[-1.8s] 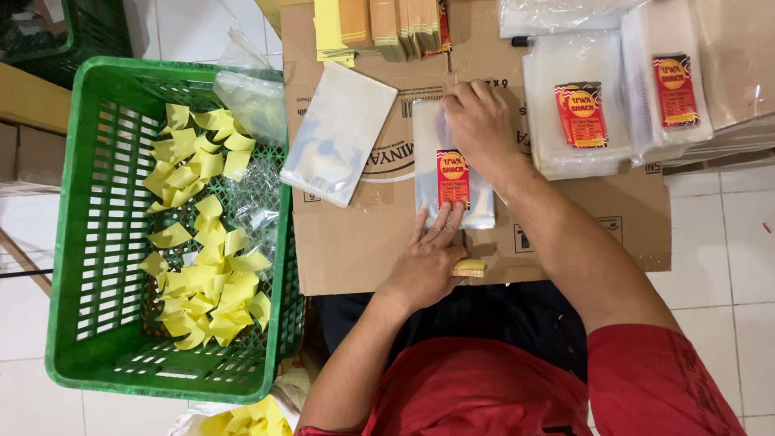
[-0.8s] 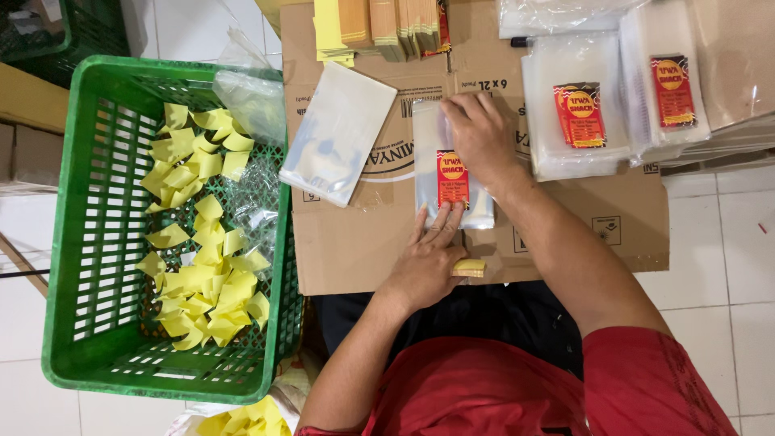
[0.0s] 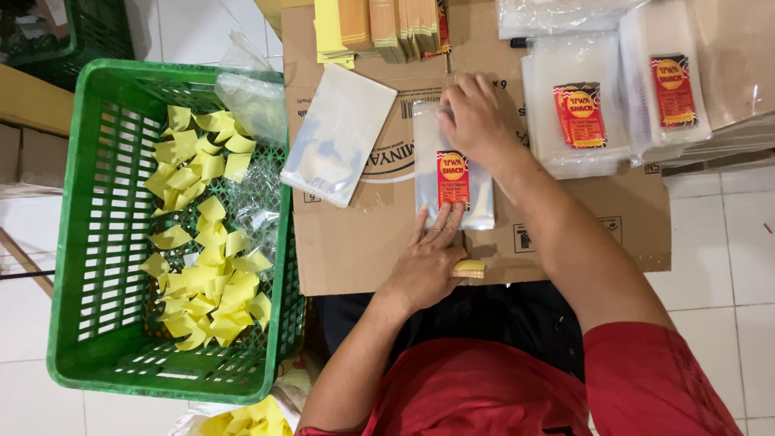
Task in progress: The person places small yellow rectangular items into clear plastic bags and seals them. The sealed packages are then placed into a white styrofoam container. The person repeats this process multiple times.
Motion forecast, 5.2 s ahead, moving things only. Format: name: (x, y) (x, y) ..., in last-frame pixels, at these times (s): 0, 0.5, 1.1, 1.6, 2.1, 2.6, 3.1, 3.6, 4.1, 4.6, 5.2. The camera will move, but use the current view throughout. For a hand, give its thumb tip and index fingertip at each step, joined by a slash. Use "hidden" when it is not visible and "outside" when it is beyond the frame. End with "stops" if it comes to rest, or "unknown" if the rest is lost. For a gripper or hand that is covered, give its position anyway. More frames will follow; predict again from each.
stack of yellow-backed snack stickers: (469, 269) (469, 269) (418, 250) (387, 222) (417, 230) (492, 158) (488, 173) (464, 224) (438, 239) (354, 266) (203, 335)
clear plastic bag: (453, 166) (453, 165) (472, 159) (495, 208) (523, 205) (613, 112) (559, 93) (580, 103) stops
red snack sticker: hidden hidden hidden hidden hidden hidden hidden hidden hidden (414, 227) (439, 180)
left hand: (463, 275)/(459, 262) (463, 279)/(457, 264) (433, 248)/(428, 228) (426, 232)/(413, 219) (449, 234)/(440, 232) (519, 168)/(515, 164) (510, 170)/(512, 168) (476, 224)/(476, 203) (451, 228)/(438, 205) (375, 264)/(375, 253) (219, 321)/(206, 317)
right hand: (439, 113)/(448, 102) (449, 107)/(450, 100) (487, 97)/(497, 108) (576, 175)/(585, 182) (580, 189)/(589, 191) (650, 86)/(676, 41) (562, 160)/(566, 123) (482, 215)/(482, 199) (442, 319)/(451, 214) (425, 236)/(421, 229) (466, 177)/(480, 161)

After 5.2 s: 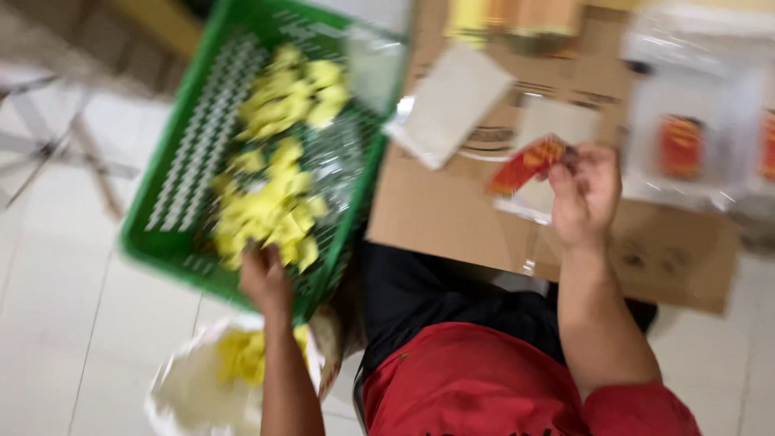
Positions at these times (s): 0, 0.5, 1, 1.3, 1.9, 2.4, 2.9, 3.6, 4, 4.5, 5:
stack of yellow-backed snack stickers: (254, 254) (494, 212) (493, 221) (503, 248) (527, 260) stops
red snack sticker: (527, 166) (584, 154) (569, 164) (595, 177) (534, 177) stops
left hand: (272, 246)/(260, 239) (493, 217)/(495, 203) (492, 224)/(498, 211) (486, 249)/(505, 230) (512, 261)/(529, 245) (515, 262)/(511, 245) (514, 264)/(510, 247) (513, 261)/(513, 242) stops
right hand: (556, 169)/(576, 157) (546, 227)/(605, 191) (544, 225)/(592, 192) (577, 216)/(614, 196) (543, 176)/(554, 161) (559, 141)/(580, 119) (537, 130)/(543, 103) (535, 119)/(540, 95) (538, 121)/(536, 108) (546, 113)/(540, 106) (542, 119)/(542, 106)

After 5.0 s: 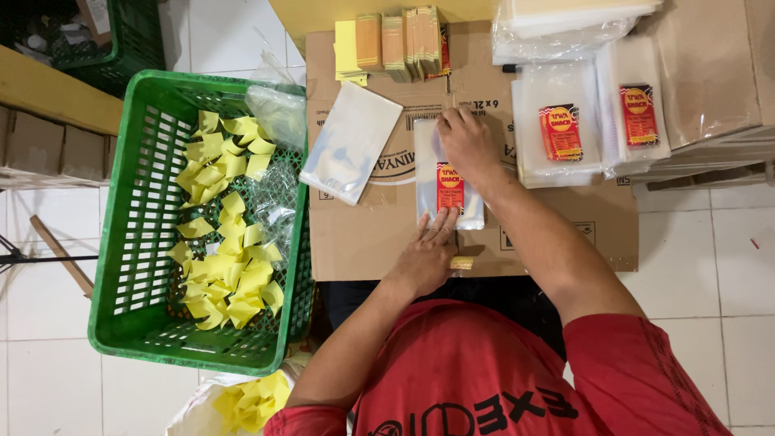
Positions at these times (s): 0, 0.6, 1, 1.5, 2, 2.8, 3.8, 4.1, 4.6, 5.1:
stack of yellow-backed snack stickers: (461, 263) (462, 262) (462, 262) (462, 262) (463, 263) (462, 264) (462, 264) (463, 263) (461, 264) (431, 237)
left hand: (453, 270)/(449, 248) (453, 270)/(447, 257) (455, 273)/(449, 256) (454, 272)/(449, 255) (452, 266)/(450, 258) (453, 267)/(448, 259) (452, 266)/(447, 257) (454, 271)/(448, 258) (453, 272)/(449, 258) (447, 249)/(443, 224)
right hand: (445, 132)/(442, 120) (446, 137)/(439, 118) (441, 133)/(436, 119) (450, 126)/(444, 114) (455, 135)/(447, 121) (452, 140)/(447, 123) (452, 134)/(452, 123) (455, 133)/(457, 117) (475, 125)/(477, 118) (484, 137)/(481, 137)

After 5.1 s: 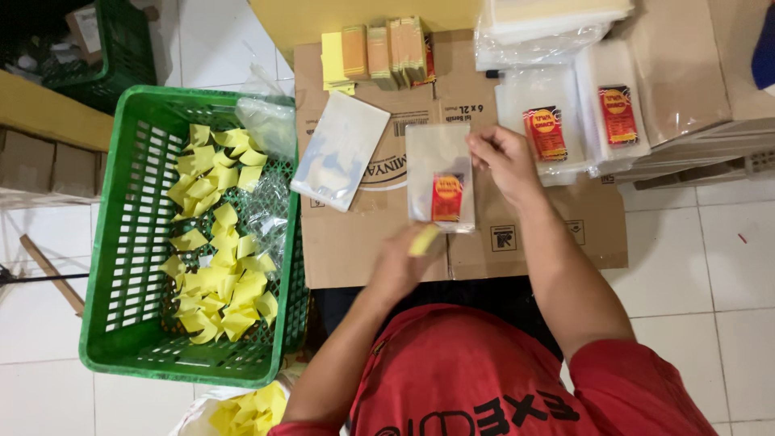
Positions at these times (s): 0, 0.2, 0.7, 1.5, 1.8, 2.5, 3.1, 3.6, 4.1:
stack of yellow-backed snack stickers: (424, 240) (375, 190) (418, 229) (412, 242) (407, 249) (411, 257) (407, 257) (413, 265) (411, 247)
clear plastic bag: (449, 182) (450, 219) (450, 260) (457, 262) (464, 277) (443, 279) (442, 279) (446, 277) (463, 267)
red snack sticker: (447, 197) (453, 235) (451, 279) (457, 279) hidden hidden hidden hidden (482, 268)
left hand: (439, 251)/(435, 227) (415, 216)/(393, 181) (435, 226)/(430, 216) (430, 237)/(427, 232) (422, 250)/(432, 248) (438, 267)/(441, 260) (437, 266)/(438, 257) (433, 288)/(435, 264) (438, 265)/(432, 248)
right hand: (473, 143)/(470, 143) (468, 200)/(463, 199) (449, 223)/(449, 219) (450, 245)/(452, 242) (464, 251)/(464, 244) (455, 268)/(459, 258) (453, 264)/(458, 257) (461, 260)/(464, 252) (467, 241)/(463, 239)

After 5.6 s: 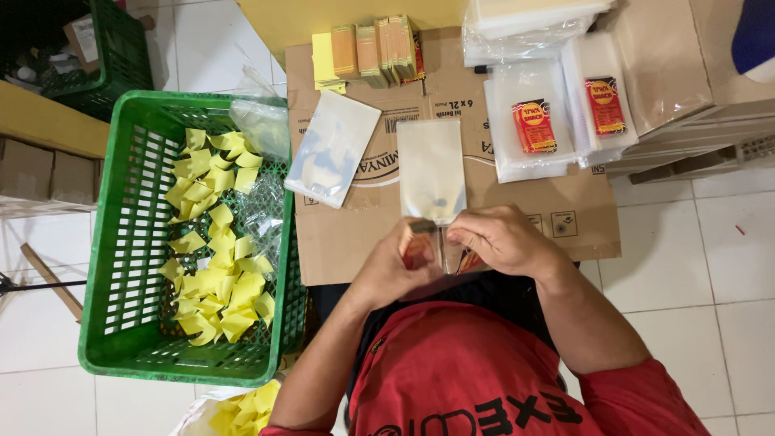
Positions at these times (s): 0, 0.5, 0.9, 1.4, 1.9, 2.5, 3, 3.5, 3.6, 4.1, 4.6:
stack of yellow-backed snack stickers: (418, 240) (398, 224) (417, 256) (401, 227) (352, 215) (384, 228) (436, 226) (416, 224) (416, 224) (382, 214) (313, 276)
clear plastic bag: (460, 257) (450, 263) (473, 263) (465, 266) (511, 189) (532, 117) stops
red snack sticker: (472, 260) (461, 267) (487, 262) (485, 266) (505, 189) (534, 126) stops
red snack sticker: hidden hidden hidden hidden hidden hidden hidden hidden hidden (404, 213) (349, 281)
left hand: (438, 271)/(432, 233) (421, 240)/(417, 217) (433, 287)/(434, 245) (420, 238)/(418, 225) (368, 208)/(369, 205) (393, 224)/(400, 216) (443, 232)/(445, 208) (429, 219)/(413, 197) (430, 219)/(415, 197) (406, 215)/(414, 214) (334, 282)/(332, 270)
right hand: (452, 237)/(452, 235) (450, 243)/(449, 240) (462, 232)/(462, 225) (466, 235)/(465, 227) (549, 179)/(542, 177) (568, 142)/(588, 128) (444, 224)/(445, 202) (415, 285)/(428, 194) (415, 290)/(428, 195) (411, 254)/(412, 211) (350, 283)/(348, 274)

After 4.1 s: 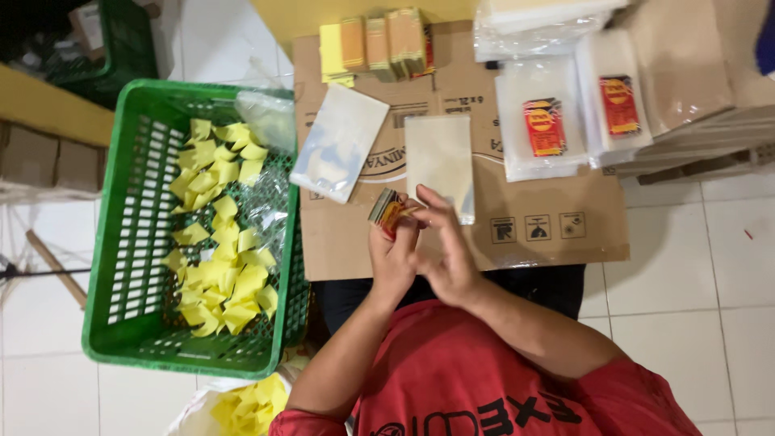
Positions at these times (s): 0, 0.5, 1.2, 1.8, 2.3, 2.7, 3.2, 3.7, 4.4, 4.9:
stack of yellow-backed snack stickers: (387, 212) (317, 273) (374, 234) (427, 253) (446, 257) (450, 252) stops
red snack sticker: (411, 212) (354, 278) (457, 169) (456, 162) (436, 178) stops
left hand: (412, 214)/(420, 212) (337, 279)/(336, 267) (375, 237)/(375, 219) (415, 256)/(422, 236) (432, 260)/(442, 243) (442, 258)/(442, 241) stops
right hand: (417, 255)/(419, 211) (355, 282)/(353, 273) (455, 227)/(479, 170) (471, 194)/(488, 167) (449, 174)/(450, 155) (440, 177)/(458, 147) (440, 130)/(439, 110) (438, 130)/(439, 113) (436, 124)/(431, 111) (436, 125)/(432, 114)

